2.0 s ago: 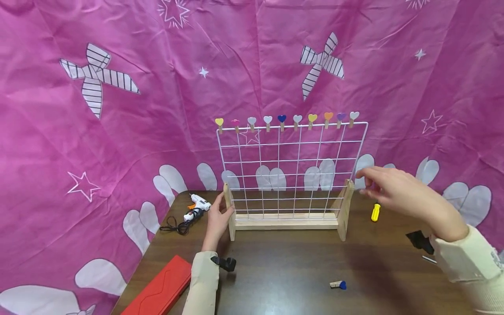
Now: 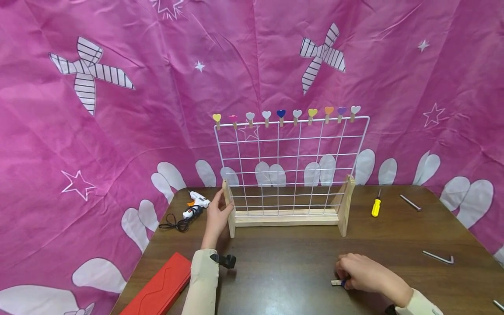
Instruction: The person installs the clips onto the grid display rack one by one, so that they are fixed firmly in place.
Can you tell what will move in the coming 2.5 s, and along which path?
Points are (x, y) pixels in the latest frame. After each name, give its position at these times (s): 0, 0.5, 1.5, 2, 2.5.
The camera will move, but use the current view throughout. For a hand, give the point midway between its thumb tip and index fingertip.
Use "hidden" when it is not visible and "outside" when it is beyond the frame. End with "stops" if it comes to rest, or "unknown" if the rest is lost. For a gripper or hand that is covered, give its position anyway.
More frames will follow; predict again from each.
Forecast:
wooden clip with dark blue heart: (339, 283) (347, 259) (376, 134) (367, 110) (366, 113)
right hand: (344, 284) (353, 261) (381, 131) (374, 104) (367, 106)

